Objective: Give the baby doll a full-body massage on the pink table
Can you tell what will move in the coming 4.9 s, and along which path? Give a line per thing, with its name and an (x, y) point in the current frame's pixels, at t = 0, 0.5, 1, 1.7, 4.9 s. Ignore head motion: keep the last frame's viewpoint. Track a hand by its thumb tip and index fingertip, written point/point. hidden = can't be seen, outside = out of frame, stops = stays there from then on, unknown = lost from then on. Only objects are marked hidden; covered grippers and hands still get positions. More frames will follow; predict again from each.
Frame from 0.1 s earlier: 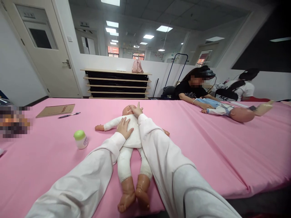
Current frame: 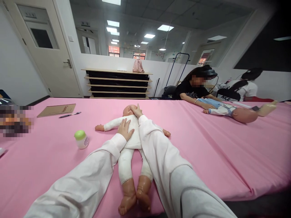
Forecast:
small white bottle with green cap: (82, 139) (82, 139) (82, 139) (85, 135) (95, 142)
left hand: (133, 130)/(130, 121) (129, 129)/(126, 120) (124, 142)/(125, 132) (94, 135)/(80, 125) (123, 148)/(127, 136)
right hand: (131, 106)/(138, 105) (131, 107)/(138, 105) (124, 139)/(122, 129) (126, 135)/(122, 132) (138, 126)/(130, 120)

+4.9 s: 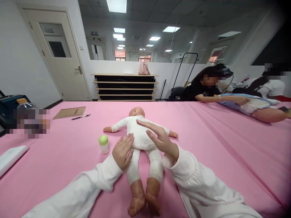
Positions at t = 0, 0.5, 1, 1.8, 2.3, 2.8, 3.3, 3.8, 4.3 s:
left hand: (131, 150)/(135, 138) (142, 139)/(149, 132) (143, 136)/(143, 126) (137, 134)/(141, 128) (135, 133)/(135, 125) (138, 135)/(141, 131) (136, 134)/(139, 128) (135, 135)/(140, 133) (134, 135)/(139, 133)
right hand: (146, 128)/(137, 122) (137, 135)/(133, 129) (136, 134)/(132, 126) (141, 132)/(136, 125) (142, 130)/(145, 122) (143, 132)/(139, 125) (143, 131)/(142, 124) (144, 134)/(137, 129) (144, 134)/(137, 129)

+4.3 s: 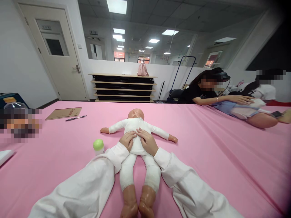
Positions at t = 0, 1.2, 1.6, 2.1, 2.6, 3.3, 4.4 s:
left hand: (131, 138)/(137, 136) (135, 140)/(138, 138) (133, 137)/(135, 129) (135, 141)/(140, 137) (135, 141)/(140, 138) (136, 142)/(140, 141) (140, 149)/(148, 148)
right hand: (142, 138)/(135, 132) (140, 136)/(137, 136) (138, 136)/(137, 127) (140, 136)/(135, 130) (140, 131)/(134, 127) (136, 126)/(133, 119) (132, 127)/(127, 124)

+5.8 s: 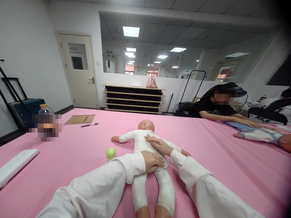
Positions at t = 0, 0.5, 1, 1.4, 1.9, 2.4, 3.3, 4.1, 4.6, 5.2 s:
left hand: (158, 166)/(165, 167) (161, 163)/(162, 160) (159, 164)/(163, 161) (153, 158)/(151, 160) (160, 163)/(159, 161) (156, 165)/(162, 160) (155, 155)/(157, 155) (144, 161)/(147, 153) (140, 147)/(144, 146) (146, 137)/(146, 130)
right hand: (149, 142)/(144, 140) (140, 140)/(134, 140) (150, 146)/(144, 141) (161, 150)/(156, 147) (135, 140)/(130, 138) (147, 144)/(142, 138) (139, 138)/(135, 132) (148, 145)/(144, 138) (154, 136)/(151, 132) (145, 137)/(146, 128)

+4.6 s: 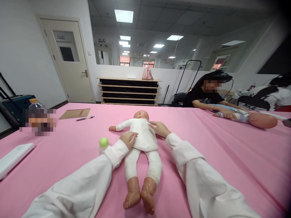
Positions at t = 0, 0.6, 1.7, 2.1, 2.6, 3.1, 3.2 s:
left hand: (135, 135)/(139, 135) (141, 126)/(141, 120) (130, 125)/(129, 119) (129, 127)/(130, 124) (124, 124)/(122, 120) (130, 124)/(130, 125) (127, 124)/(128, 126)
right hand: (148, 125)/(146, 122) (140, 127)/(142, 119) (152, 130)/(151, 123) (151, 131)/(152, 127) (160, 128)/(164, 122) (153, 129)/(154, 126) (154, 129)/(156, 127)

